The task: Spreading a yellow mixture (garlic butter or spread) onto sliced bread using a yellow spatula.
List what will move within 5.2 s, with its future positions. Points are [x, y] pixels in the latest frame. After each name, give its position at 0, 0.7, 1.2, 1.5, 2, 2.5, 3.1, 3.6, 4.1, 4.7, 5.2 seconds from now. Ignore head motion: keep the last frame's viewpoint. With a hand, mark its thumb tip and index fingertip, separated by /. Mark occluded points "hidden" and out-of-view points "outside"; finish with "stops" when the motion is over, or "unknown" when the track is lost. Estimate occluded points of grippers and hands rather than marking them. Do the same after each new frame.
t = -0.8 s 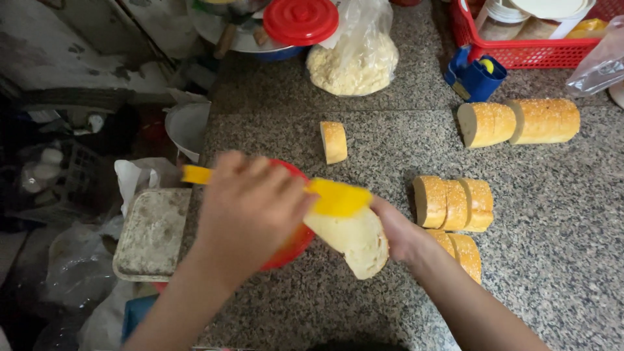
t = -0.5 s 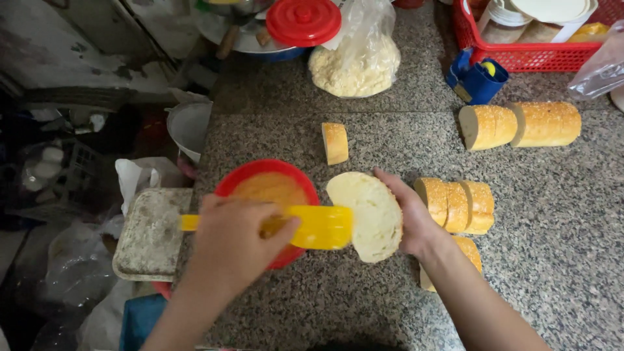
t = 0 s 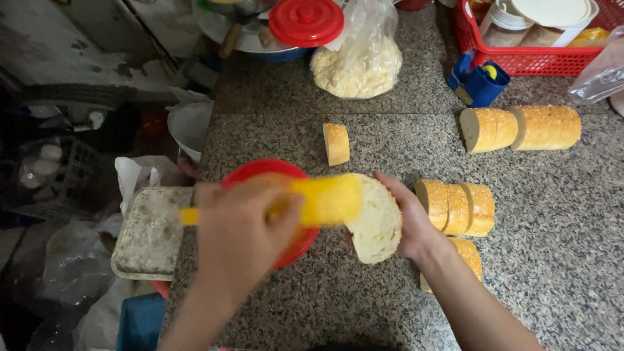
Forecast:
yellow spatula: [306, 202] [262, 229] [251, 218] [271, 213] [272, 214] [287, 184] [283, 220] [306, 196] [248, 202] [283, 214] [268, 209]
bread slice: [374, 218] [359, 210] [353, 201] [356, 208] [357, 217] [348, 214] [358, 215] [355, 240] [365, 225] [363, 219] [358, 213]
left hand: [296, 199]/[296, 191] [253, 232]/[240, 229] [249, 215]/[232, 222] [259, 208]/[250, 214] [266, 208]/[258, 221] [268, 187]/[266, 177] [270, 222]/[260, 219] [300, 190]/[284, 182] [245, 200]/[228, 208] [266, 210]/[262, 221] [254, 204]/[253, 215]
right hand: [381, 175]/[351, 195] [356, 234]/[383, 193] [346, 216]/[365, 178] [368, 196]/[365, 177] [379, 182]/[354, 191] [369, 183]/[342, 185] [381, 179]/[347, 183] [369, 194]/[341, 196] [383, 180]/[355, 194] [380, 187]/[351, 195] [384, 183]/[355, 189]

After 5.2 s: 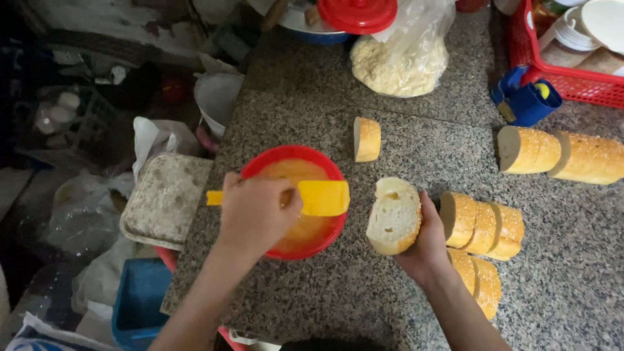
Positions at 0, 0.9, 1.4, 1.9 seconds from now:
yellow spatula: [305, 198] [363, 241] [392, 215] [355, 244]
bread slice: [394, 216] [384, 223] [386, 250] [416, 229]
left hand: [293, 191]/[288, 201] [350, 238]/[340, 224] [387, 214]/[370, 200] [349, 243]/[340, 245]
right hand: [429, 190]/[393, 190] [407, 186]/[366, 200] [389, 207]/[362, 210] [440, 191]/[399, 202]

